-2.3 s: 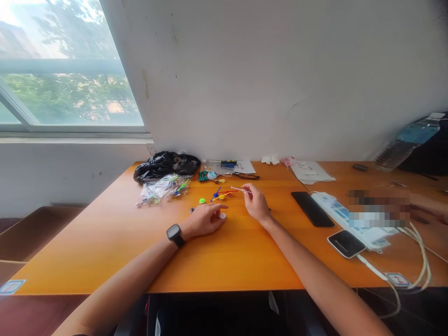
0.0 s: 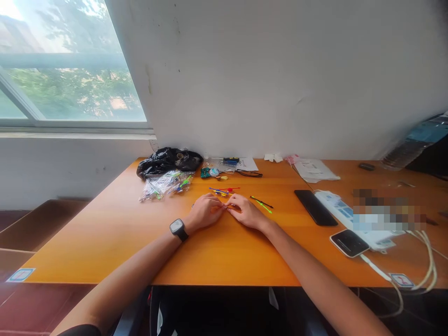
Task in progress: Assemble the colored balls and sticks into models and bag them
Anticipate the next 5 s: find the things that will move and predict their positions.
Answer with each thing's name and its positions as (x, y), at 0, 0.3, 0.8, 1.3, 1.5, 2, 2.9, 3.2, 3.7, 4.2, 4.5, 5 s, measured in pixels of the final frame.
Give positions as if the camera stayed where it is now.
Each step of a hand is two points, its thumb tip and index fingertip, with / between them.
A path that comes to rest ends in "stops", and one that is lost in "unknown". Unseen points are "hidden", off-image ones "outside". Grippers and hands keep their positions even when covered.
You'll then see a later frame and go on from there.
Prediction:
green ball: (204, 197) (204, 197) (204, 197) (199, 196) (200, 195) (201, 196) (194, 190) (192, 188) (201, 188) stops
green stick: (264, 207) (264, 207) (264, 207) (264, 207) hidden hidden (254, 197) (253, 196) (252, 194) (253, 197) (250, 197) (247, 194)
left hand: (224, 208)/(226, 211) (224, 210)/(226, 212) (225, 209)/(223, 212) (204, 194)/(204, 196) (204, 194)/(203, 196) (210, 191)/(201, 202) (198, 179)/(190, 188) (206, 183)/(197, 189) (202, 183)/(202, 186) (204, 181)/(199, 189) stops
right hand: (228, 209)/(225, 209) (228, 208)/(226, 212) (229, 208)/(226, 211) (233, 194)/(232, 198) (241, 185)/(240, 196) (255, 198)/(260, 199) (256, 198)/(261, 199) (258, 196)/(258, 198) (257, 197)/(252, 196) (254, 201)/(254, 198) (254, 200)/(252, 197) (256, 199)/(250, 196)

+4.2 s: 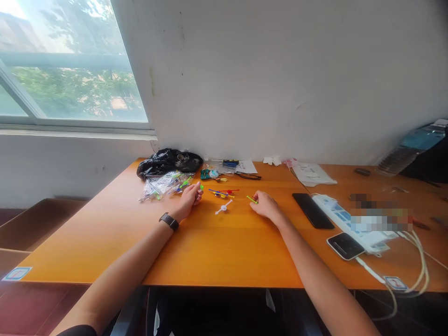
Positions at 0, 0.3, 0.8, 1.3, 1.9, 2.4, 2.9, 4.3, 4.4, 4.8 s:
white ball: (224, 208) (224, 208) (224, 208) (224, 208) (223, 200) (222, 199) (219, 200) (220, 195) stops
white stick: (224, 207) (224, 207) (224, 207) (224, 207) (223, 200) (222, 199) (218, 200) (221, 195) stops
green stick: (252, 199) (249, 199) (246, 196) (236, 192) (234, 201) (236, 198) (228, 203) (231, 195) (232, 194) (226, 200)
left hand: (204, 182)/(199, 190) (205, 182)/(200, 191) (206, 183)/(201, 192) (206, 183)/(203, 192) (208, 184)/(203, 195) (211, 186)/(206, 195) (211, 186)/(206, 194) (221, 201)/(219, 206) (224, 206)/(221, 207) (225, 211)/(217, 209)
right hand: (253, 203)/(253, 200) (253, 201)/(251, 199) (255, 201)/(249, 198) (239, 195)/(240, 199) (235, 202)/(237, 206) (236, 198)/(238, 203) (231, 202)/(230, 205) (236, 196)/(234, 200) (237, 195)/(235, 198) (230, 200)/(229, 202)

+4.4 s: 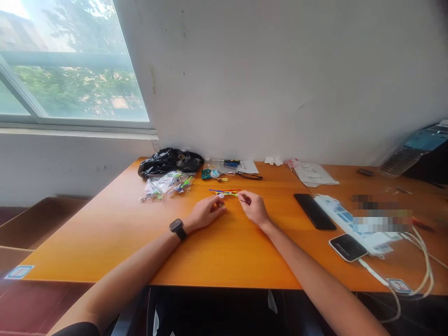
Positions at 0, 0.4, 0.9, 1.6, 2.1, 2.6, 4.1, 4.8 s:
green stick: (233, 195) (227, 200) (228, 207) stops
left hand: (225, 207)/(222, 208) (226, 211)/(218, 210) (224, 209)/(224, 210) (224, 209)/(225, 210) (223, 209)/(221, 213) (223, 210)/(222, 213) (202, 185)/(201, 204) (215, 193)/(213, 189)
right hand: (238, 195)/(236, 199) (231, 201)/(229, 202) (226, 209)/(224, 210) (228, 206)/(227, 208) (227, 207)/(228, 211) (227, 207)/(228, 211) (243, 194)/(240, 194) (243, 192)/(243, 189)

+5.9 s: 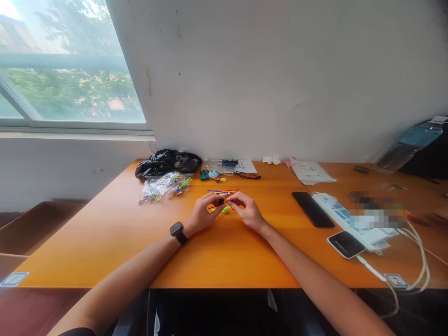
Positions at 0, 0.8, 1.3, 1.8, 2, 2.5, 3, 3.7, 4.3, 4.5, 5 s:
black ball: (221, 202) (221, 203) (223, 200) (224, 198) (221, 197) (220, 195) (215, 194) (209, 190) (206, 202) hidden hidden
black stick: (225, 202) (219, 205) (219, 203) (221, 199) (221, 197) (220, 195) (216, 195) (206, 189) (208, 205) (206, 207) (206, 218)
left hand: (224, 205)/(227, 200) (224, 205)/(225, 204) (224, 204)/(225, 201) (224, 203)/(227, 197) (222, 200)/(223, 196) (220, 196)/(218, 196) (217, 197)/(213, 200) (208, 189)/(207, 188) (213, 190)/(212, 194) (216, 192)/(215, 204) (219, 195)/(215, 206)
right hand: (228, 202)/(227, 202) (228, 204)/(225, 204) (231, 199)/(227, 199) (235, 195)/(230, 188) (236, 194)/(230, 188) (255, 180)/(237, 191) (256, 179)/(242, 191) (249, 183)/(240, 192) (231, 197)/(232, 204) stops

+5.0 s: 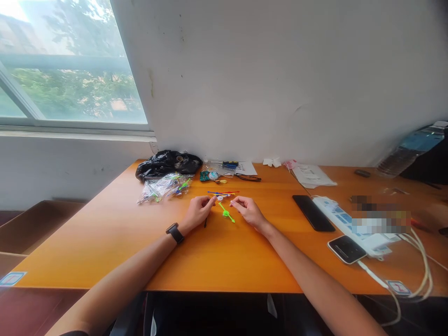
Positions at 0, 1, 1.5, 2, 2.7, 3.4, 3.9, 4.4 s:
green ball: (226, 214) (228, 212) (230, 213) (232, 209) (231, 198) stops
green stick: (227, 213) (226, 214) (229, 213) (231, 208) (231, 197) stops
black ball: hidden hidden (207, 209) (208, 200) hidden hidden (207, 199) (207, 199)
black stick: (206, 219) (212, 211) (211, 208) (210, 200) hidden hidden (205, 198) (205, 198)
left hand: (218, 197)/(215, 208) (209, 206)/(218, 197) (209, 210)/(219, 197) (209, 203)/(214, 191) (209, 201)/(215, 191) (209, 200)/(215, 191) (205, 177)/(208, 178) (207, 178)/(209, 178)
right hand: (229, 201)/(231, 207) (228, 214)/(226, 212) (231, 217)/(229, 216) (233, 212)/(230, 210) (229, 214)/(226, 200) (228, 216)/(224, 211) stops

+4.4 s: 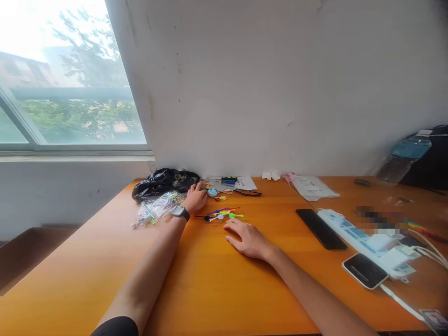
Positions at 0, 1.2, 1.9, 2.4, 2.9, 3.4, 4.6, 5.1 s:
small clear plastic bag: (211, 182) (208, 177) (210, 183) (216, 168) (211, 174) (204, 175) (206, 195) (205, 192)
left hand: (206, 195)/(207, 195) (198, 164)/(196, 159) (210, 170)/(203, 177) (200, 156)/(200, 163) (186, 144)/(197, 162) (193, 149)/(195, 165) (212, 210)/(226, 194) (212, 209)/(221, 195)
right hand: (229, 236)/(224, 231) (228, 231)/(226, 225) (211, 182)/(213, 179) (236, 165)/(237, 162) (244, 180)/(207, 168) (218, 179)/(189, 165) (227, 218)/(206, 198) (219, 196)/(214, 196)

